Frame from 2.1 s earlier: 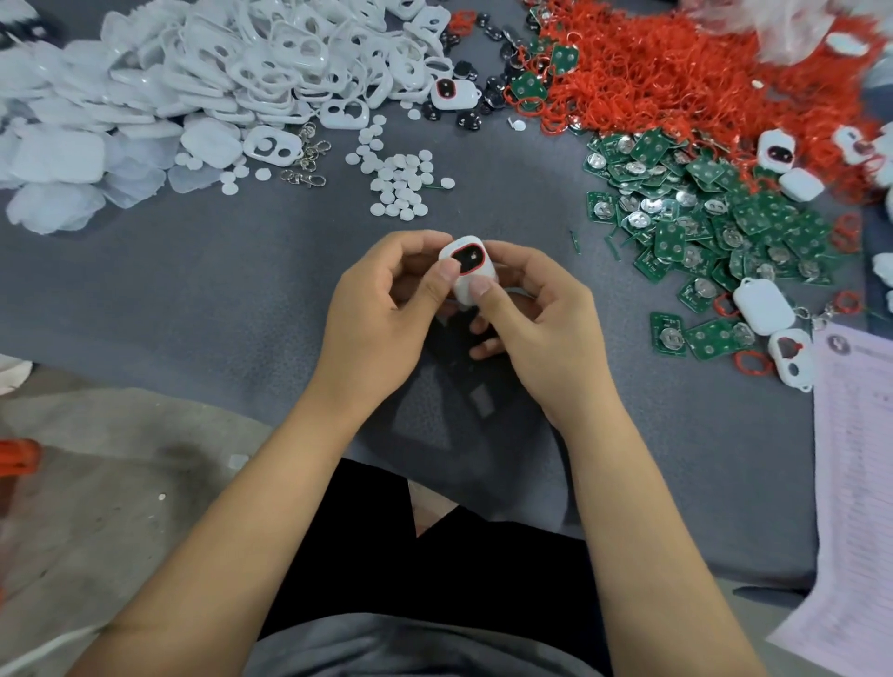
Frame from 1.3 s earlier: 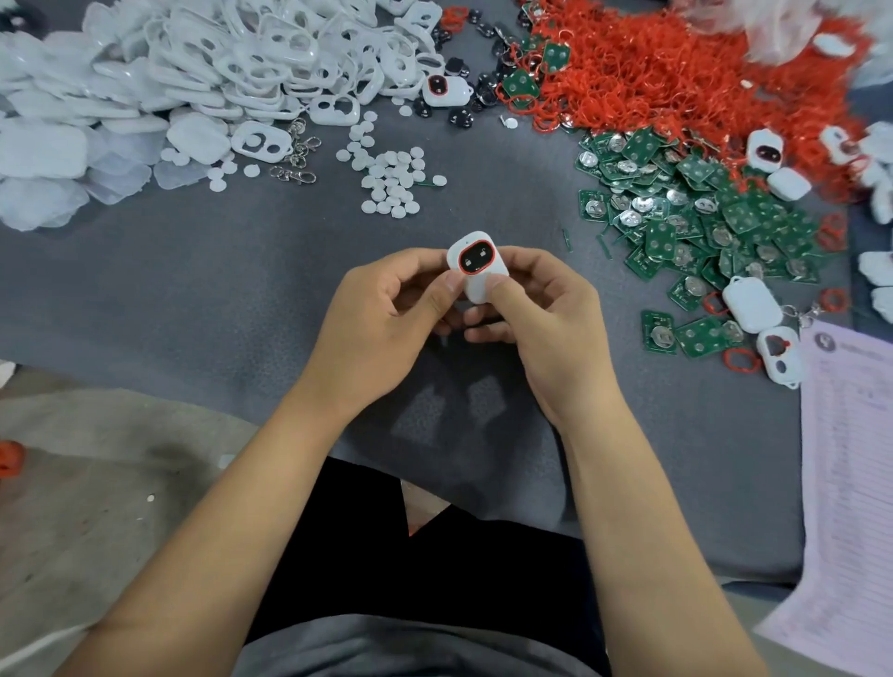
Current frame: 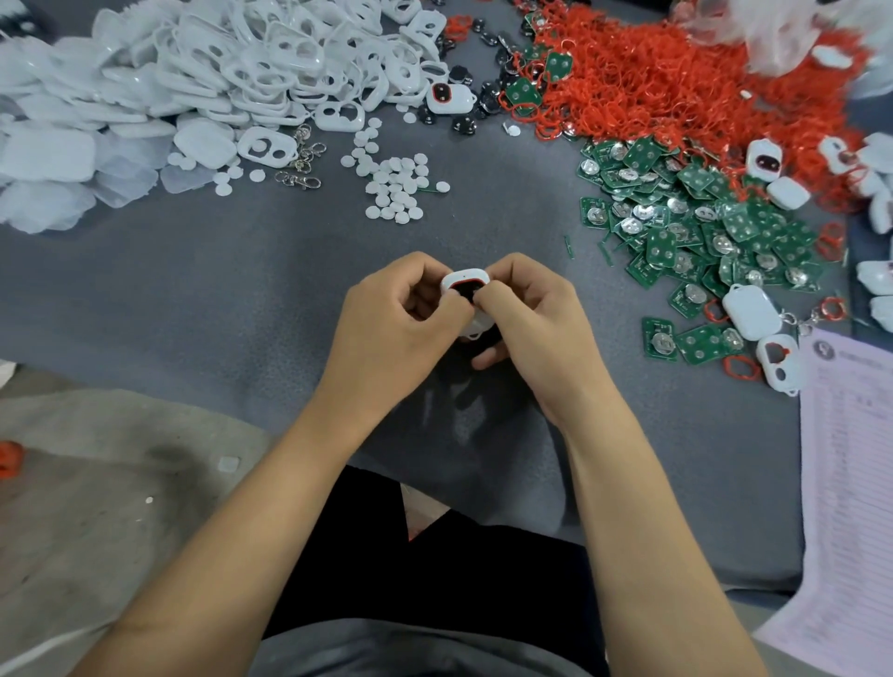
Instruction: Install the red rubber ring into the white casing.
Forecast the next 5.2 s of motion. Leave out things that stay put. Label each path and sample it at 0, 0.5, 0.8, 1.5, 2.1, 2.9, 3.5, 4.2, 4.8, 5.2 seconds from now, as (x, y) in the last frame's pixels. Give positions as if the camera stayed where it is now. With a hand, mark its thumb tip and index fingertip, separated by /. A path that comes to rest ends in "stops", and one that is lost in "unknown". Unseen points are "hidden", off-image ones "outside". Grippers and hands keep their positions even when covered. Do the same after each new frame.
assembled white keychain with black face and red trim: (467, 300) (469, 296) (476, 294) (465, 297) (470, 295) (495, 286) (488, 281) (473, 298) (475, 277) (474, 271)
left hand: (456, 292)/(462, 295) (451, 286)/(468, 285) (460, 284)/(475, 286) (459, 281)/(466, 285) (454, 287)/(468, 286) (488, 298)/(480, 251) (477, 291)/(472, 247) (460, 284)/(465, 277) (453, 269)/(460, 254) (453, 269)/(462, 250)
right hand: (476, 290)/(470, 298) (481, 290)/(472, 296) (487, 287)/(477, 294) (478, 288)/(465, 292) (485, 288)/(472, 294) (504, 274)/(490, 271) (509, 276)/(487, 264) (485, 288)/(474, 285) (483, 290)/(476, 274) (485, 286)/(476, 263)

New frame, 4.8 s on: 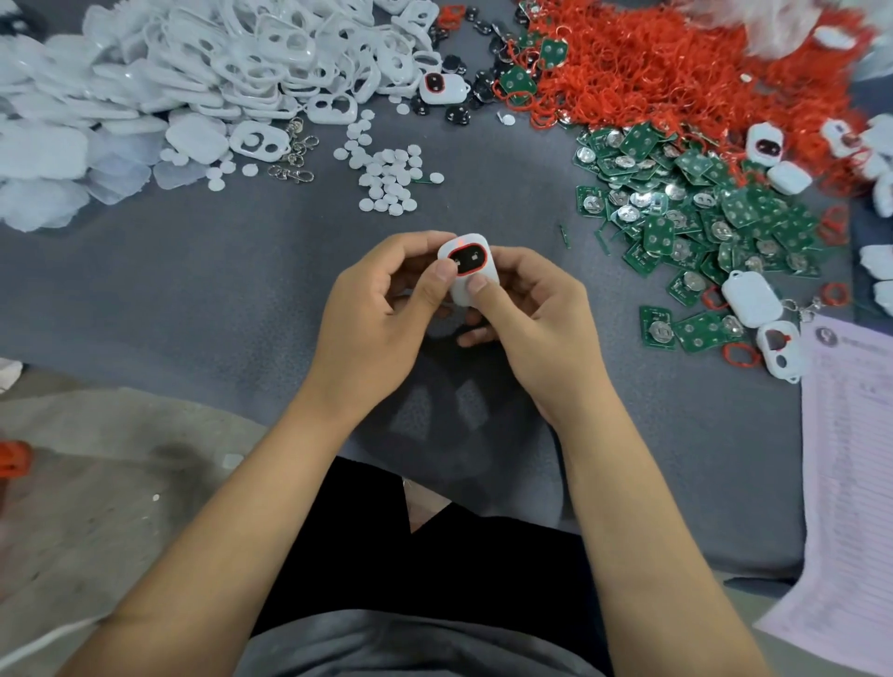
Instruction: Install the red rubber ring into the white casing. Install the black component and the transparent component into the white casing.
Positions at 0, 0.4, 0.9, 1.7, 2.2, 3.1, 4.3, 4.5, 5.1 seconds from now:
assembled white keychain with black face and red trim: (469, 267) (467, 261) (470, 267) (548, 259) (808, 319) hidden hidden hidden hidden
white front casing with two holes: (260, 140) (260, 140) (260, 140) (260, 140) hidden hidden (208, 124) (224, 124) (173, 106)
left hand: (446, 259)/(453, 244) (446, 259)/(455, 240) (450, 267)/(459, 259) (519, 268)/(537, 243) (776, 336)/(800, 313) (689, 314)/(700, 305) (189, 212)/(196, 198) (185, 173)/(164, 142) (57, 133)/(81, 139)
right hand: (477, 281)/(470, 264) (479, 276)/(469, 254) (488, 265)/(467, 260) (559, 278)/(547, 252) (826, 341)/(825, 337) (743, 341)/(743, 341) (255, 161)/(259, 148) (257, 144)/(266, 142) (226, 135)/(235, 144)

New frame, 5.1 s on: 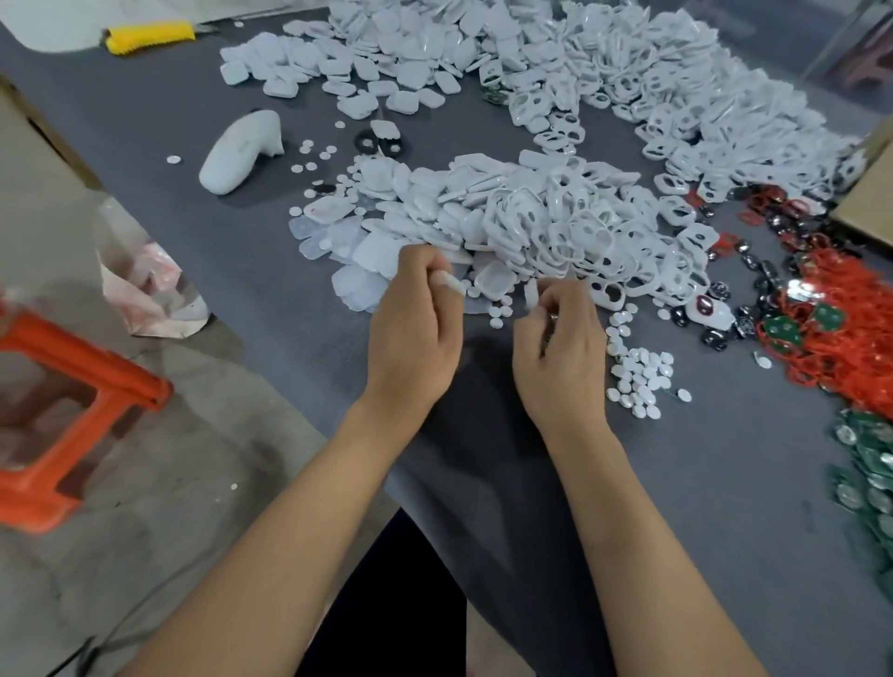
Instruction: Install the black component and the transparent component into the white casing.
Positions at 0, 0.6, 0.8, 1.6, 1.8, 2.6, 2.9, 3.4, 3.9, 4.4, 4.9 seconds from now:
white front casing with two holes: (536, 295) (534, 307) (534, 306) (535, 307) (520, 324) (827, 579) (811, 594) (806, 592) (794, 579) (760, 579) (760, 579)
white solid back cover: (448, 282) (453, 311) (451, 310) (457, 313) (450, 306) (705, 554) (712, 571) (726, 595) stops
transparent plastic insert: hidden hidden hidden (469, 294) (465, 291) (732, 543) (734, 554) (726, 497) (693, 503) (707, 515) (694, 514)
left hand: (437, 275)/(444, 280) (481, 301)/(460, 283) (473, 292)/(458, 293) (473, 295)/(468, 285) (466, 288)/(455, 293) (746, 557)/(703, 528) (757, 585)/(736, 546) (735, 491)/(729, 489) (710, 501)/(683, 509) (724, 499)/(712, 508) (694, 497)/(704, 494)
right hand: (542, 310)/(540, 314) (549, 302)/(545, 319) (550, 302)/(543, 316) (552, 301)/(544, 318) (503, 316)/(518, 314) (786, 559)/(826, 558) (841, 580)/(832, 565) (839, 593)/(830, 575) (792, 581)/(805, 558) (834, 586)/(832, 600) (864, 487)/(865, 459)

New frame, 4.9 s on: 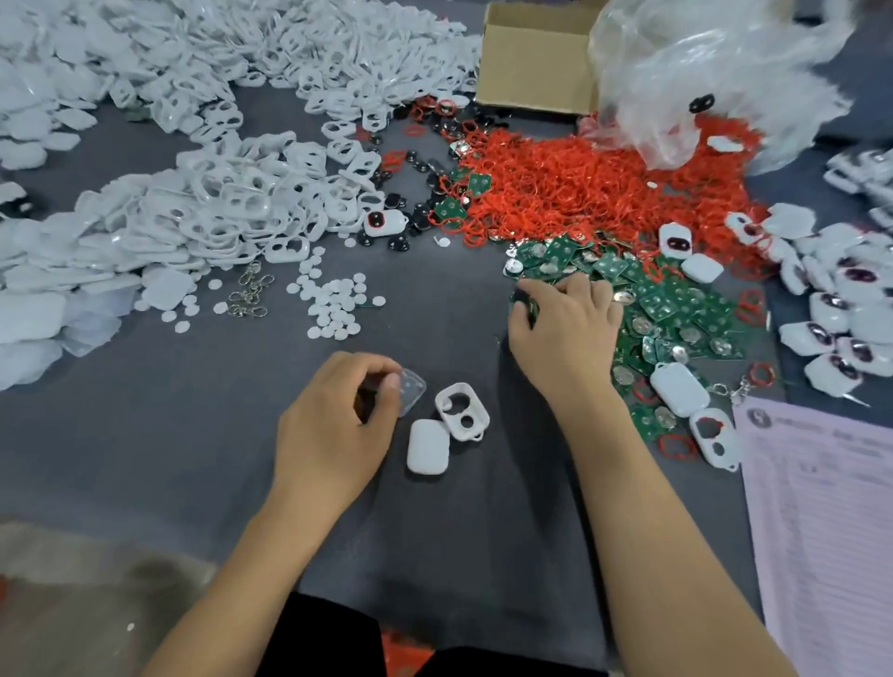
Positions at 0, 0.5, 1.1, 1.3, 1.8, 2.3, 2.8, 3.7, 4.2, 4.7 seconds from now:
green circuit board: (526, 299) (527, 310) (537, 290) (539, 296) (516, 303) (505, 236) (517, 238) (499, 228) stops
red rubber ring: hidden hidden hidden hidden hidden hidden hidden (474, 218) (472, 214) (460, 206)
left hand: (388, 378)/(395, 371) (385, 375)/(393, 373) (406, 251)/(404, 226) (404, 243)/(403, 220) (398, 240)/(393, 228) (423, 250)/(412, 239) (481, 239)/(472, 229) (471, 206)/(463, 215) (461, 200)/(464, 204) (448, 193)/(456, 199)
right hand: (523, 298)/(526, 277) (515, 304)/(522, 294) (521, 271)/(516, 265) (520, 277)/(514, 272) (496, 291)/(491, 289) (491, 214)/(497, 224) (508, 224)/(506, 225) (492, 236)/(491, 206) (483, 234)/(494, 209) (483, 229)/(477, 225)

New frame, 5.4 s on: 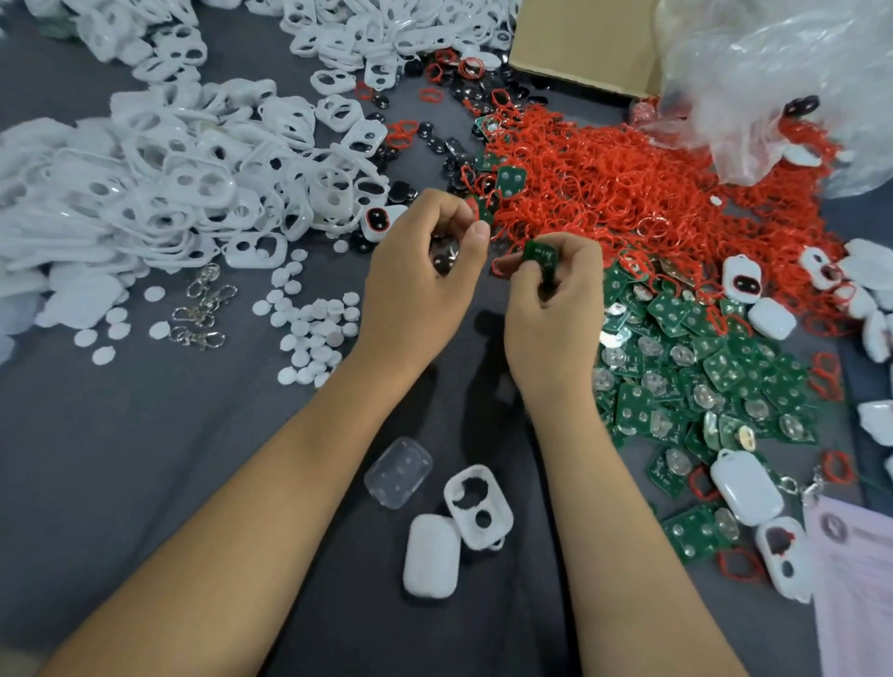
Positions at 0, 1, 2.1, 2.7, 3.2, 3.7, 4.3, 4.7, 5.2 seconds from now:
white front casing with two holes: (479, 507) (479, 507) (479, 507) (466, 491) (364, 497) (383, 450) (355, 464) (373, 453) (278, 443)
green circuit board: (540, 260) (536, 507) hidden (543, 541) stops
black oval face component: (444, 257) hidden (451, 558) (484, 608) stops
red rubber ring: hidden (315, 574) (289, 635) stops
left hand: (474, 224)/(466, 228) (317, 529)/(314, 508) (419, 567)/(432, 551) (475, 519)/(461, 512) (312, 459)/(335, 483) (366, 458)/(368, 433) (324, 457)/(353, 404) (418, 488)/(373, 400) (218, 455)/(297, 451)
right hand: (536, 268)/(540, 246) (557, 490)/(553, 465) (458, 577)/(465, 529) (491, 620)/(505, 626) (460, 466)/(468, 447) (461, 470)/(491, 474) (448, 493)/(448, 510) (475, 469)/(463, 442) (466, 462)/(465, 447)

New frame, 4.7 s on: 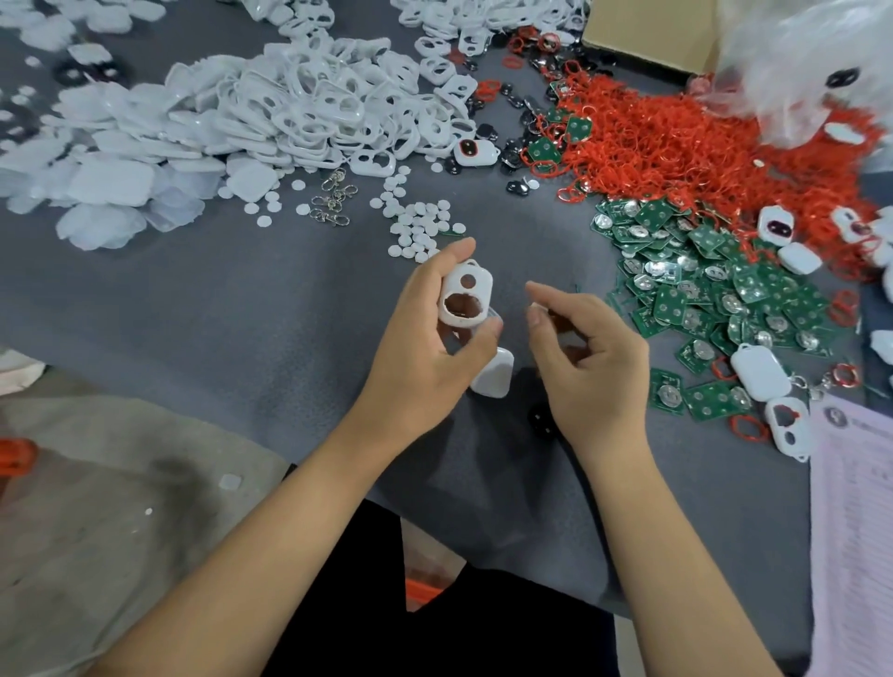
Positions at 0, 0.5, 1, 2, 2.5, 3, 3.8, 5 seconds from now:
white front casing with two holes: (465, 295) (410, 259) (410, 250) (487, 315) (471, 311) (496, 306) (494, 311) (496, 315)
red rubber ring: (425, 354) (425, 354) (442, 328) (512, 301) (486, 298) (506, 295) (505, 299) (507, 304)
left hand: (498, 319)/(471, 250) (379, 249)/(422, 266) (381, 239)/(422, 229) (485, 299)/(500, 295) (477, 294)/(493, 309) (477, 296)/(504, 301) (479, 294)/(501, 312) (487, 299)/(509, 311)
right hand: (542, 313)/(535, 289) (532, 316)/(530, 311) (458, 326)/(465, 335) (530, 296)/(532, 288) (506, 316)/(507, 284) (515, 314)/(521, 297) (512, 313)/(517, 295) (525, 305)/(501, 312)

